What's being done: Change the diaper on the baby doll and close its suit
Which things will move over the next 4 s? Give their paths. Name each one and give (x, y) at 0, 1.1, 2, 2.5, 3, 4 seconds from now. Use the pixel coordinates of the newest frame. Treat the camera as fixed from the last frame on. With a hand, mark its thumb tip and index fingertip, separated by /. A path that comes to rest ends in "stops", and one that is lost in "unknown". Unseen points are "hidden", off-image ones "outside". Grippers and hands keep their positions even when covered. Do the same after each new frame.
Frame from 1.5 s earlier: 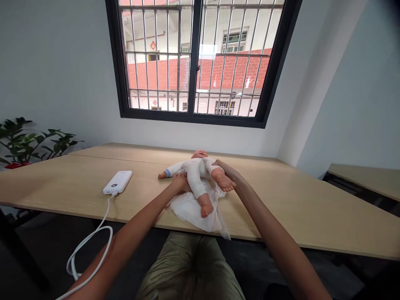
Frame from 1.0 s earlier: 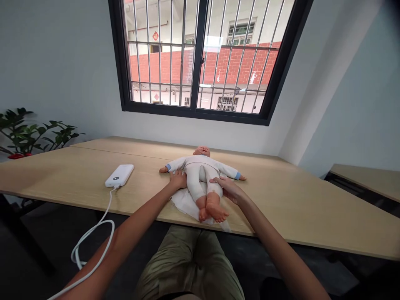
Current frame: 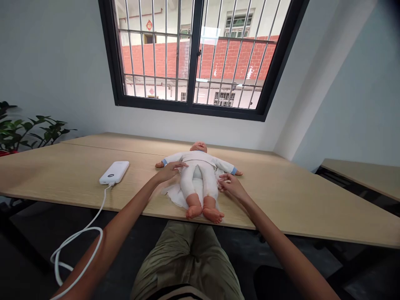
white diaper: (186, 193) (200, 194) (200, 169) (198, 170) (198, 173) (202, 174)
left hand: (181, 171)/(188, 168) (184, 193)/(177, 183) (195, 160)/(193, 162) (192, 157)/(186, 157) (214, 171)/(217, 169) (217, 167)/(212, 162)
right hand: (218, 180)/(220, 179) (224, 199)/(215, 194) (208, 158)/(209, 162) unknown

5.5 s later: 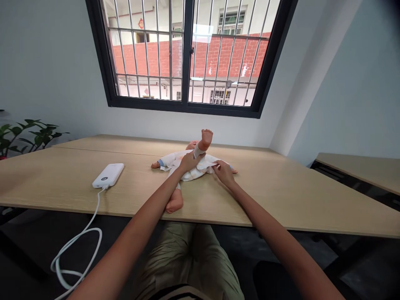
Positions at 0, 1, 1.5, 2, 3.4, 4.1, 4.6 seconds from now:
left hand: (204, 154)/(201, 159) (210, 176)/(212, 166) (208, 185)/(215, 177) (215, 168)/(213, 167) (210, 166)/(209, 162) (205, 162)/(206, 160) (208, 164)/(208, 169)

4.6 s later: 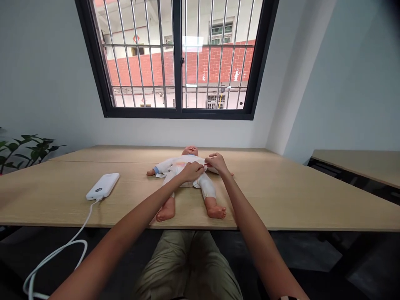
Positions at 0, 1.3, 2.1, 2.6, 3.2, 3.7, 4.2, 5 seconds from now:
left hand: (202, 168)/(203, 173) (189, 165)/(192, 166) (163, 174)/(162, 172) (168, 168)/(166, 165) (180, 162)/(179, 165) (178, 160)/(176, 162) (173, 158)/(170, 162) (185, 165)/(184, 166)
right hand: (206, 161)/(210, 156) (197, 155)/(194, 157) (194, 152)/(192, 154) (183, 170)/(176, 169) (181, 173)/(175, 174) (187, 167)/(184, 162) (179, 163)/(177, 165) (197, 162)/(194, 156)

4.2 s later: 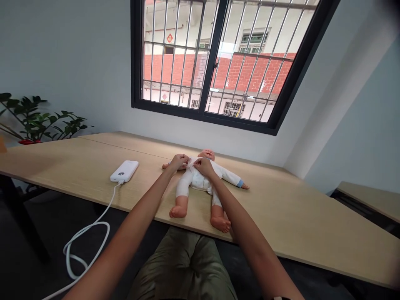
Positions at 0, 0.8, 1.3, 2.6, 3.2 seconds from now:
left hand: (193, 159)/(188, 161) (202, 168)/(201, 169) (201, 171)/(202, 171) (200, 166)/(198, 165) (203, 165)/(197, 165)
right hand: (195, 165)/(193, 166) (214, 167)/(211, 161) (214, 170)/(210, 165) (213, 167)/(214, 162) (205, 167)/(205, 167)

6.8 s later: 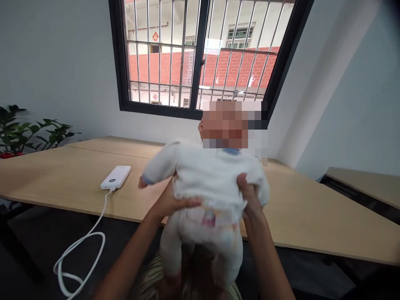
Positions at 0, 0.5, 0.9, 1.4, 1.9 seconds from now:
baby doll in white suit: (209, 200) (233, 250) (241, 254) (251, 258) (244, 250)
white diaper: (206, 227) (219, 284) (221, 293) (225, 286) (221, 276)
left hand: (199, 201)/(196, 174) (198, 281)/(181, 225) (213, 285)/(208, 280) (180, 248)/(180, 251) outside
right hand: (241, 173)/(230, 164) (269, 247)/(279, 230) unknown

